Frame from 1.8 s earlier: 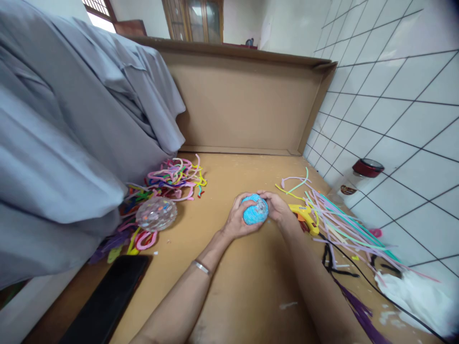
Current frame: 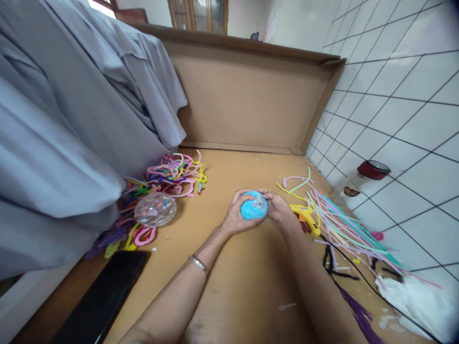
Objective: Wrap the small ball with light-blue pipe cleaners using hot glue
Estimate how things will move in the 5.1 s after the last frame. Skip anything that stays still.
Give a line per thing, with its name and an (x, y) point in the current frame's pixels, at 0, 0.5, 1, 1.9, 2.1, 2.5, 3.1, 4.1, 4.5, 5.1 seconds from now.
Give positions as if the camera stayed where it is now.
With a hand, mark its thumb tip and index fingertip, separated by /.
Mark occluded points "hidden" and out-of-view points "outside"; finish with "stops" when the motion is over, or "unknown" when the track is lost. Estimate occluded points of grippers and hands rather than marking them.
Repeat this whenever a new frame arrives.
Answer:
ball wrapped in light-blue pipe cleaners: (254, 205) (249, 201) (249, 203) (246, 201) (245, 202) (249, 206) (250, 207) (251, 207) (252, 208) (251, 204)
left hand: (259, 220)/(255, 200) (254, 211)/(245, 193) (253, 214)/(245, 193) (247, 212)/(241, 192) (246, 212)/(241, 192) (249, 219)/(247, 196) (250, 222)/(250, 198) (253, 221)/(251, 193) (256, 220)/(254, 194) (256, 212)/(252, 192)
right hand: (261, 198)/(261, 192) (260, 199)/(260, 190) (261, 200)/(261, 189) (257, 198)/(259, 191) (257, 199)/(258, 191) (256, 196)/(260, 194) (255, 197)/(262, 198) (254, 195)/(259, 197) (253, 196)/(259, 196) (261, 185)/(262, 192)

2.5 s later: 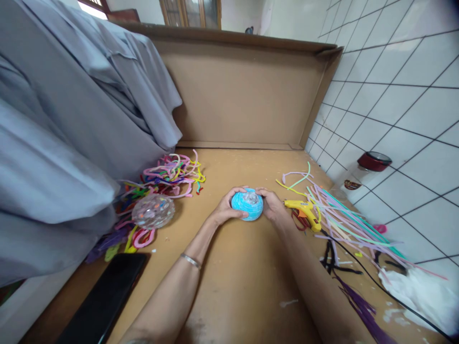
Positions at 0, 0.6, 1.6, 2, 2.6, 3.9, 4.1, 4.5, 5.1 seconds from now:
yellow hot glue gun: (304, 207) (304, 207) (304, 207) (304, 207) (304, 207) (298, 205) (297, 205) (298, 193) (288, 191)
left hand: (248, 217)/(245, 194) (249, 219)/(248, 196) (252, 219)/(249, 190) (255, 217)/(252, 191) (255, 209)/(250, 189) (248, 199)/(240, 185) (248, 199)/(240, 185) (252, 202)/(245, 187) (259, 209)/(254, 191)
right hand: (254, 193)/(258, 191) (254, 194)/(261, 194) (252, 192)/(258, 194) (251, 193)/(257, 193) (258, 181)/(260, 189) (295, 208)/(309, 211) (294, 209)/(309, 211) (299, 200)/(313, 198) (287, 197)/(295, 195)

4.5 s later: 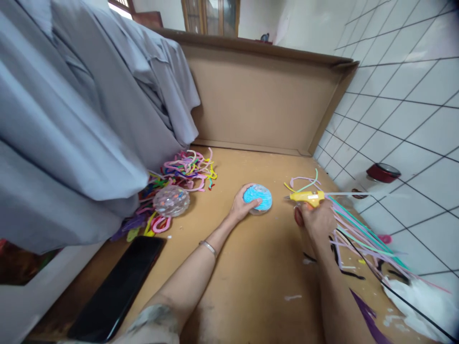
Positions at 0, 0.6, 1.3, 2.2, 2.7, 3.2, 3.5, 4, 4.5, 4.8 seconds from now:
ball wrapped in light-blue pipe cleaners: (258, 199) (263, 204) stops
yellow hot glue gun: (307, 197) (298, 194) (293, 193) stops
left hand: (262, 201)/(256, 187) (269, 208)/(264, 192) (270, 211)/(268, 193) stops
right hand: (306, 204)/(320, 203) (296, 200)/(304, 198) (293, 201)/(301, 196) (294, 201)/(299, 202) stops

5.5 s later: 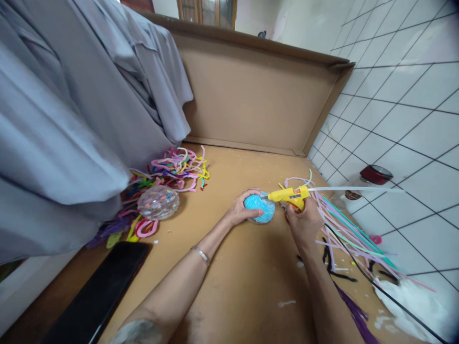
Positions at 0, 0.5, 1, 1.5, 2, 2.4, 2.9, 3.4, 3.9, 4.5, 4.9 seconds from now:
yellow hot glue gun: (290, 195) (291, 195) (297, 202) (305, 207) (303, 207) (308, 211) stops
right hand: (293, 204)/(297, 205) (291, 204)/(296, 204) (296, 208)/(303, 208) (303, 212)/(313, 214) (305, 209)/(315, 207) (278, 202)/(272, 196) (270, 204)/(260, 201) (270, 205)/(260, 202) (270, 207)/(260, 202) (262, 203)/(258, 201) (263, 206)/(258, 201)

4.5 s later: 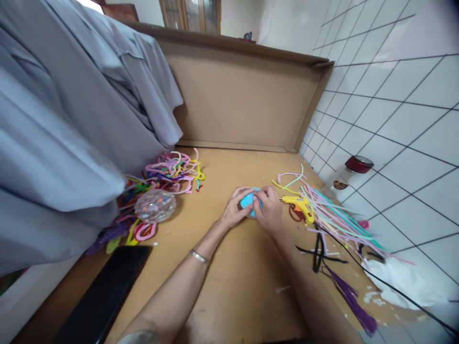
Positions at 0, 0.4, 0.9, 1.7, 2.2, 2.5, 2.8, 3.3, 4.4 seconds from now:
left hand: (254, 207)/(255, 191) (260, 214)/(255, 193) (261, 218)/(257, 196) stops
right hand: (256, 198)/(252, 197) (256, 200)/(252, 197) (260, 203)/(253, 200) (265, 200)/(258, 198) (263, 203)/(254, 198) (263, 204)/(253, 197) (263, 204)/(253, 197) (261, 202)/(256, 198) (261, 201)/(256, 196)

